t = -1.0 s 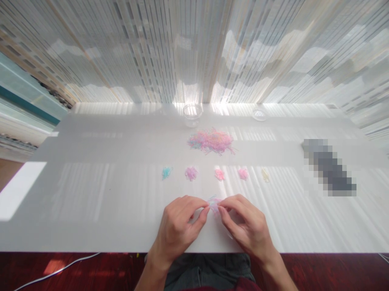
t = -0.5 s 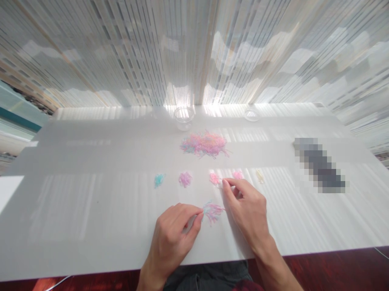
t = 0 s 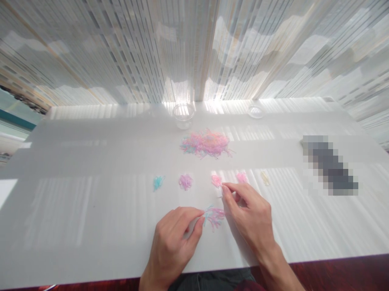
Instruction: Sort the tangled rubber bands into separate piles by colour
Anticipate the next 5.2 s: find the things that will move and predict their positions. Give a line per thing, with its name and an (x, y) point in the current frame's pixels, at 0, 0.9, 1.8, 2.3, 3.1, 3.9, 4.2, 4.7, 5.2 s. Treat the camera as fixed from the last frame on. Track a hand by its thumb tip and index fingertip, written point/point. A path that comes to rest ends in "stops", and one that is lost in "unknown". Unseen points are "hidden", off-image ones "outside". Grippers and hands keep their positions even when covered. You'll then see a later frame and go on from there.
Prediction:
left hand: (199, 218)/(203, 217) (185, 203)/(189, 200) (188, 207)/(190, 200) (199, 217)/(204, 209) (211, 225)/(217, 222) (210, 222)/(214, 218) (210, 225)/(215, 222) (208, 224)/(212, 224) (207, 223)/(213, 224)
right hand: (226, 188)/(222, 189) (215, 207)/(209, 204) (225, 207)/(218, 204) (227, 225)/(221, 218) (223, 222)/(218, 220) (225, 224)/(218, 224) (226, 224)/(218, 224) (225, 221)/(217, 222) (221, 224)/(217, 221)

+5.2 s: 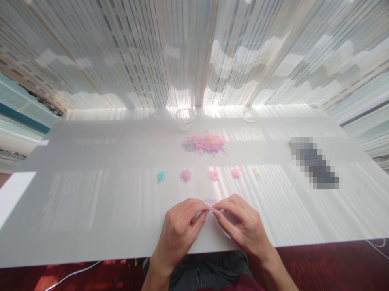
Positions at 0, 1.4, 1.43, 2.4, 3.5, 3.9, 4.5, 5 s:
teal rubber band: hidden hidden hidden hidden (207, 208) (154, 176) (160, 176) (157, 174)
left hand: (205, 210)/(210, 211) (207, 213)/(210, 212) (207, 213)/(210, 212) (206, 212)/(208, 214) (202, 211)/(206, 212) (148, 181)/(147, 179) (157, 182)/(149, 174) (155, 179)/(153, 174)

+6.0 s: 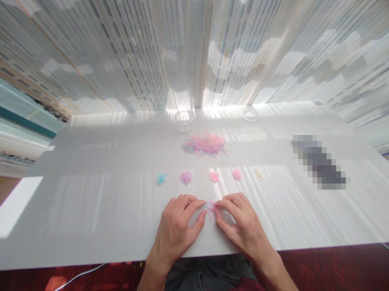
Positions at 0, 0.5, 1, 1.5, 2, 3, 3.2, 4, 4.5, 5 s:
pink rubber band: hidden hidden hidden hidden hidden hidden hidden hidden (215, 208) (228, 182)
left hand: (202, 210)/(206, 204) (209, 210)/(212, 205) (207, 209)/(212, 206) (206, 208)/(211, 206) (207, 209)/(210, 208) (205, 209)/(207, 212) (204, 208)/(206, 211) (206, 210)/(209, 210) (205, 209)/(208, 209) (204, 207)/(207, 203)
right hand: (219, 209)/(215, 209) (220, 209)/(215, 208) (220, 209)/(216, 207) (219, 209)/(215, 207) (220, 209)/(215, 207) (220, 210)/(217, 211) (221, 208)/(218, 210) (220, 211)/(215, 208) (221, 211)/(216, 210) (231, 183)/(229, 183)

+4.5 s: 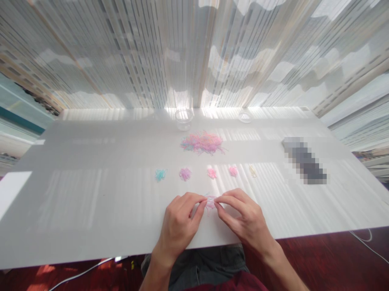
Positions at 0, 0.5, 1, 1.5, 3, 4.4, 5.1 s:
pink rubber band: (214, 201) (226, 178) (237, 176) (235, 173) (234, 172) hidden hidden
right hand: (219, 204)/(215, 203) (229, 179)/(226, 179) (240, 177)/(239, 178) (239, 173)/(238, 175) (237, 180)/(233, 170) (220, 207)/(216, 207) (222, 205)/(218, 205)

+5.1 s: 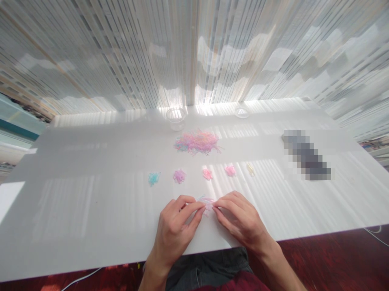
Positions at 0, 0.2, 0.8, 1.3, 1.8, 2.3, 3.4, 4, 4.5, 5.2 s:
pink rubber band: (212, 206) (216, 200) (239, 179) (210, 177) (213, 178) (234, 172) hidden hidden hidden hidden
right hand: (217, 207)/(213, 208) (224, 200)/(219, 201) (243, 179)/(241, 180) (215, 179)/(212, 181) (218, 177)/(216, 180) (238, 172)/(237, 175) (238, 181)/(234, 174) (215, 207)/(212, 206) stops

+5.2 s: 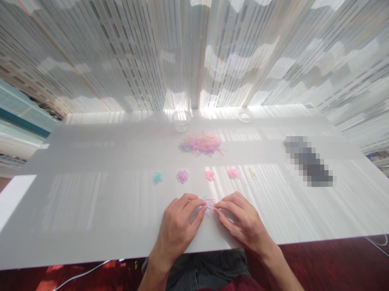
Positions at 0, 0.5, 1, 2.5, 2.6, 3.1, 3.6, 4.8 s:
pink rubber band: hidden hidden hidden (216, 204) (226, 194) (236, 175) hidden hidden
left hand: (203, 207)/(206, 206) (203, 206)/(206, 206) (203, 208)/(207, 207) (204, 207)/(207, 207) (203, 207)/(206, 204) (201, 206)/(206, 204) (196, 205)/(204, 202) (210, 213)/(210, 206)
right hand: (220, 208)/(214, 209) (219, 209)/(214, 209) (219, 210)/(214, 209) (223, 206)/(218, 206) (231, 196)/(228, 197) (239, 175)/(239, 179) (240, 184)/(237, 184) (221, 207)/(217, 207)

